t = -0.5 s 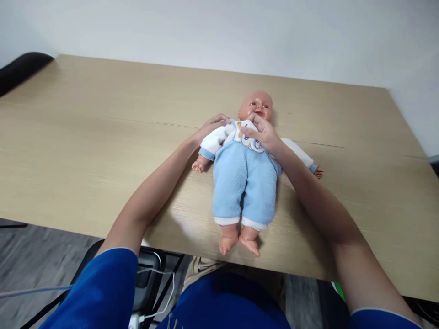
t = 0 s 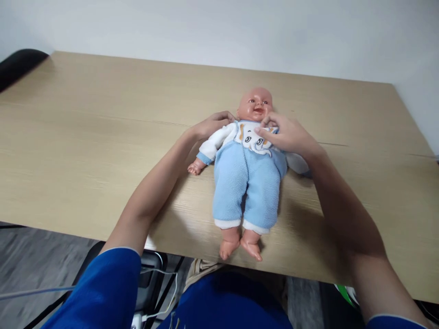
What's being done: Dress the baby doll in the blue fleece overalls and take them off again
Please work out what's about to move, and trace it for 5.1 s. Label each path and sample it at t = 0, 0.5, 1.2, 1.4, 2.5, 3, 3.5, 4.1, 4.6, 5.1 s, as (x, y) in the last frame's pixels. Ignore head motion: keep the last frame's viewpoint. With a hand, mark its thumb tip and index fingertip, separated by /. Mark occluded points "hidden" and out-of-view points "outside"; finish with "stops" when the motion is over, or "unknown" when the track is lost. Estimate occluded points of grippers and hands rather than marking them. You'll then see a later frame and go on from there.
left hand: (233, 125)/(231, 124) (278, 138)/(278, 133) (289, 140)/(297, 125) (286, 135)/(292, 123) (281, 132)/(278, 128) (272, 133)/(280, 124) (272, 133)/(277, 128) (286, 135)/(285, 126) (273, 153)/(271, 150) (224, 150)/(219, 154)

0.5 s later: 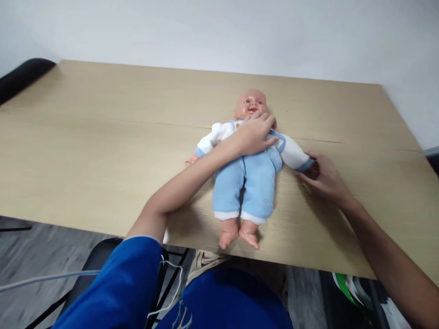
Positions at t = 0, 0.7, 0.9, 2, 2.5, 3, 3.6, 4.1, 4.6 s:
left hand: (274, 135)/(273, 131) (283, 137)/(290, 122) (280, 132)/(286, 120) (276, 130)/(274, 126) (268, 131)/(275, 123) (268, 131)/(273, 126) (280, 132)/(279, 124) (269, 149)/(267, 146) (223, 147)/(218, 152)

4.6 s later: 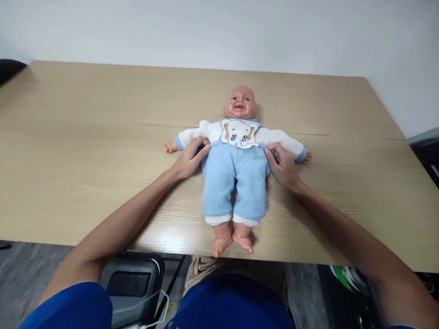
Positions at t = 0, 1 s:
left hand: (212, 146)/(208, 151) (208, 136)/(205, 137)
right hand: (263, 148)/(266, 156) (277, 154)/(281, 146)

